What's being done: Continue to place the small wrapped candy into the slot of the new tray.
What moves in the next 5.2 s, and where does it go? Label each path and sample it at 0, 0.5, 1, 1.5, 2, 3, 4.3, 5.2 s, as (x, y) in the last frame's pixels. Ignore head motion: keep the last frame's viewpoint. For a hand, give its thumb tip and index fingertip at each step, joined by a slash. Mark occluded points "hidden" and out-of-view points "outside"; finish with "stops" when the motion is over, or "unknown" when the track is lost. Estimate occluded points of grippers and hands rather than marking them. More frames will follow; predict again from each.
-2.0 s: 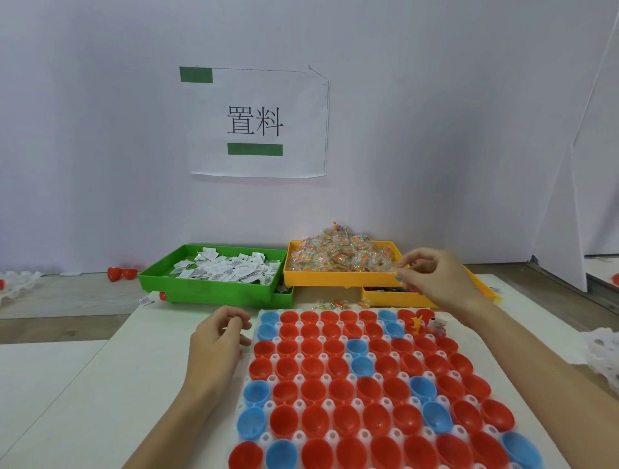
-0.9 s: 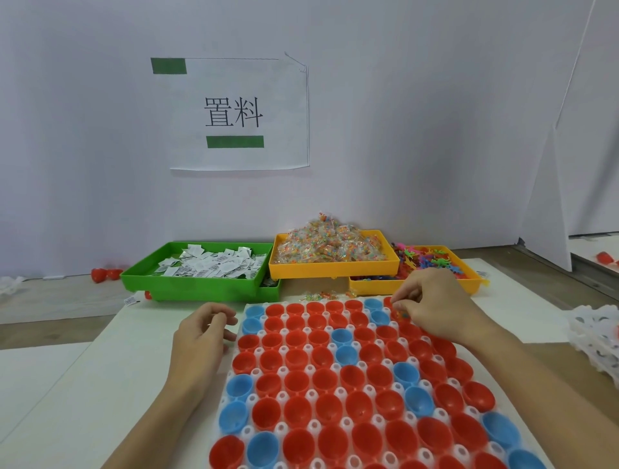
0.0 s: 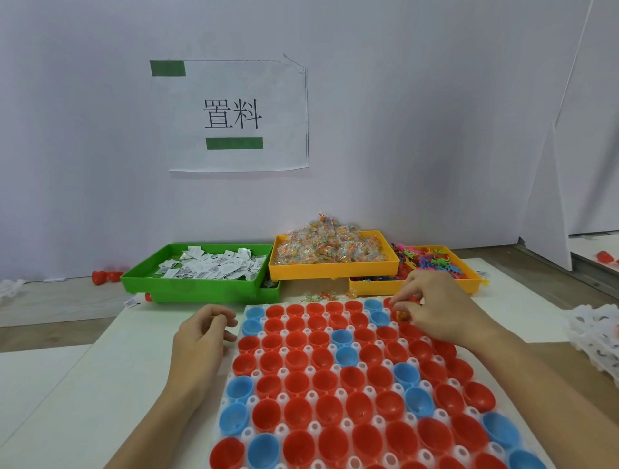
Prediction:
folded white paper slip: hidden hidden hidden (241, 260) (302, 299) (400, 310) (403, 314) (403, 314)
left hand: (218, 319)/(236, 319) (217, 319)/(235, 318) (242, 264)/(240, 282) (250, 253)/(254, 262) (304, 295)/(305, 294) (210, 315)/(219, 306) (219, 319)/(232, 315) (224, 318)/(237, 315)
right hand: (393, 302)/(384, 301) (395, 301)/(389, 300) (413, 272)/(403, 268) (420, 265)/(409, 261) (367, 286)/(360, 286) (397, 304)/(397, 306) (456, 261)/(448, 247) (422, 273)/(418, 274)

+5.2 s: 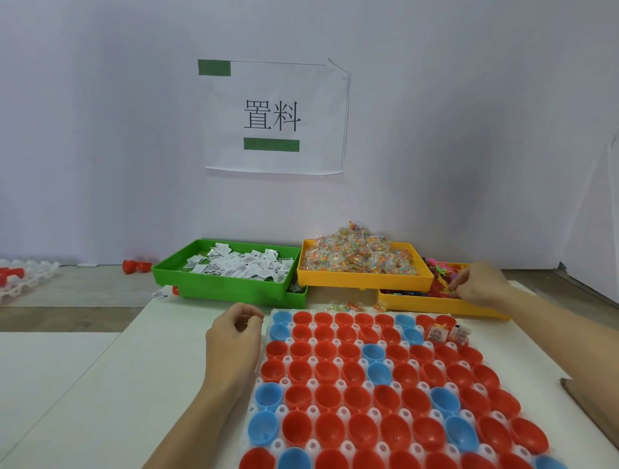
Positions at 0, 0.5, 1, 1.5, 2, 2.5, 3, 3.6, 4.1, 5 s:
small green plastic toy: hidden (440, 273) (419, 307) (409, 324) (410, 333) stops
small clear-wrapped candy: hidden hidden hidden hidden hidden hidden (402, 258) (401, 251) (425, 273) (426, 328)
right hand: (455, 292)/(450, 292) (440, 267)/(438, 266) (421, 300)/(420, 299) (409, 316)/(408, 318) (408, 318)/(408, 321) (414, 310)/(411, 308) (401, 253)/(404, 256) (403, 248)/(404, 246) (425, 278)/(421, 272) (419, 315)/(417, 314)

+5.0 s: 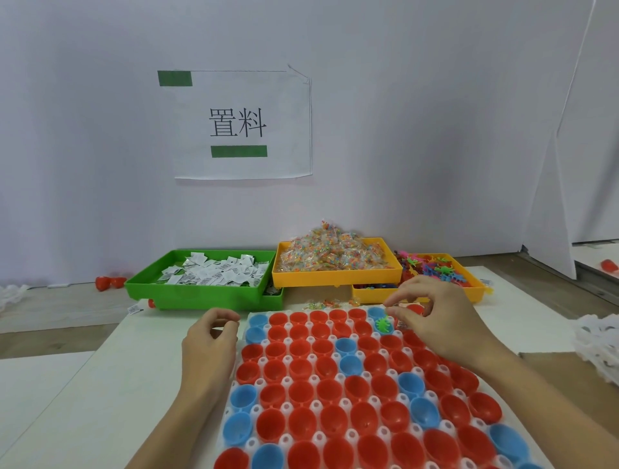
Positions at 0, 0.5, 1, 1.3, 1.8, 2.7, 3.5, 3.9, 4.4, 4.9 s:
small clear-wrapped candy: (393, 318) (386, 320) (385, 323) (382, 325) (385, 323) (385, 323) hidden hidden hidden hidden
folded white paper slip: hidden hidden hidden hidden hidden (258, 263) (361, 310) (371, 304) (367, 312) (372, 305)
left hand: (227, 322)/(240, 319) (228, 322)/(241, 318) (228, 323)/(241, 319) (228, 322)/(242, 320) (235, 308)/(246, 304) (255, 266)/(252, 265) (369, 321)/(358, 304) (378, 317)/(370, 302) (371, 323)/(366, 312) (368, 313)/(375, 315)
right hand: (386, 306)/(383, 305) (381, 312)/(381, 314) (379, 310)/(377, 312) (378, 311)/(372, 310) (400, 295)/(393, 294) (409, 287)/(401, 286) (362, 311)/(357, 310) (373, 301)/(370, 313) (365, 309)/(362, 310) (370, 301)/(366, 298)

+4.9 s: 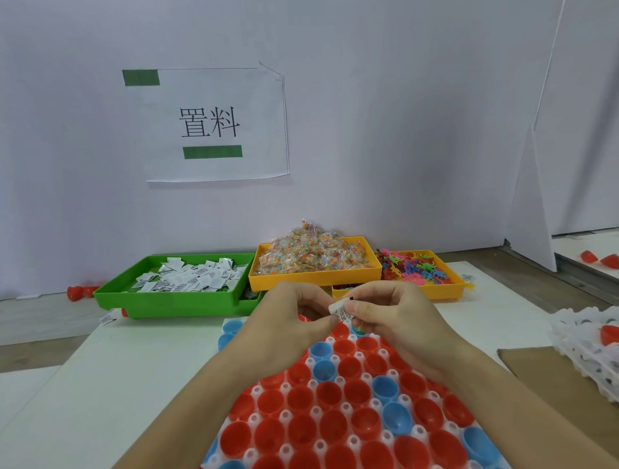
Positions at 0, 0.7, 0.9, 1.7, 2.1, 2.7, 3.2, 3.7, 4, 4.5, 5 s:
white tray of red and blue cups: (327, 387) (327, 387) (327, 387) (327, 387) (327, 387) (327, 387) (328, 387) (312, 391) stops
folded white paper slip: (340, 308) (340, 324) (338, 325) (361, 322) (361, 326) (348, 328) stops
left hand: (339, 316)/(345, 319) (335, 328)/(339, 333) (331, 326)/(336, 332) (309, 303)/(316, 297) (311, 302)/(318, 298) (239, 285)/(251, 281) (203, 315)/(220, 316) stops
right hand: (342, 304)/(338, 301) (342, 316)/(337, 319) (341, 314)/(336, 316) (356, 310)/(352, 309) (356, 311)/(347, 309) (421, 270)/(406, 257) (429, 303)/(403, 307) (423, 299)/(400, 299) (412, 269)/(398, 265) (406, 279)/(404, 281) (374, 263)/(371, 258)

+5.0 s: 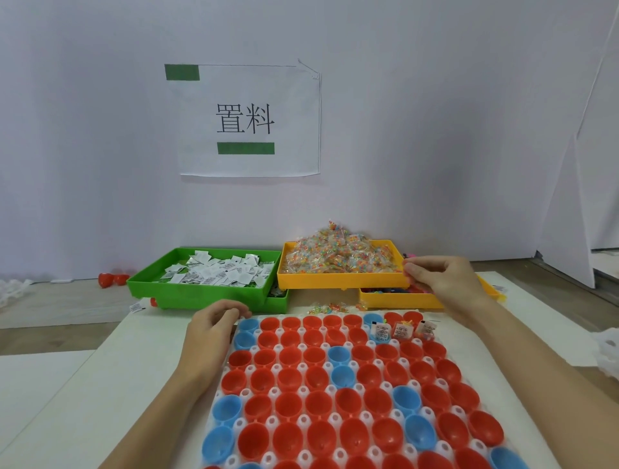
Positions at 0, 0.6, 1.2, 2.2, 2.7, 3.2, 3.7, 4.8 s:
small red plastic toy: (406, 263) (356, 287) (331, 293) (360, 333) stops
small clear-wrapped candy: hidden hidden hidden hidden hidden hidden (327, 264) (350, 259)
left hand: (233, 312)/(252, 313) (251, 290)/(257, 289) (329, 295)/(330, 299) (317, 293)/(320, 296) (319, 294)/(321, 298) (314, 298)/(318, 303) (332, 264)/(316, 264) (340, 252)/(347, 255)
right hand: (406, 268)/(403, 263) (357, 282)/(354, 282) (337, 289)/(333, 291) (357, 323)/(356, 325) (355, 324)/(350, 324) (354, 315)/(348, 312) (370, 284)/(360, 284) (364, 247)/(356, 272)

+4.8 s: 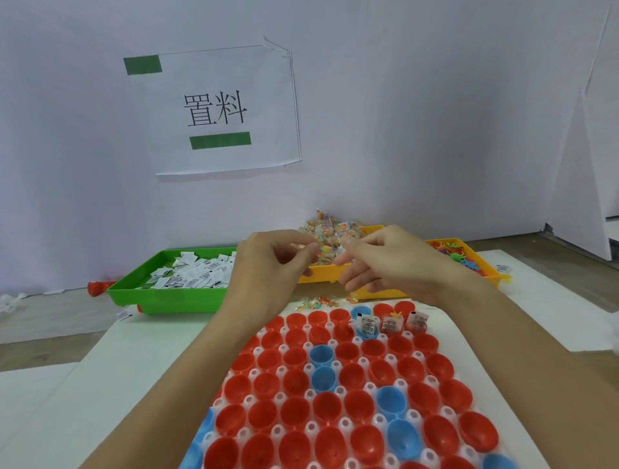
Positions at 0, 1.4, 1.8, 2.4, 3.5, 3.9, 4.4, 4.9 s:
small clear-wrapped candy: (327, 251) (306, 281) (307, 279) (310, 291) (345, 328) stops
left hand: (315, 245)/(322, 248) (301, 283)/(301, 279) (302, 276)/(305, 270) (312, 290)/(302, 281) (301, 294)/(300, 285) (298, 293)/(297, 285) (232, 275)/(238, 275) (239, 274)/(235, 278)
right hand: (342, 238)/(336, 264) (309, 275)/(300, 265) (313, 278)/(306, 272) (317, 284)/(309, 280) (344, 315)/(334, 321) (335, 325)/(328, 322) (336, 305)/(330, 307) (343, 283)/(338, 289)

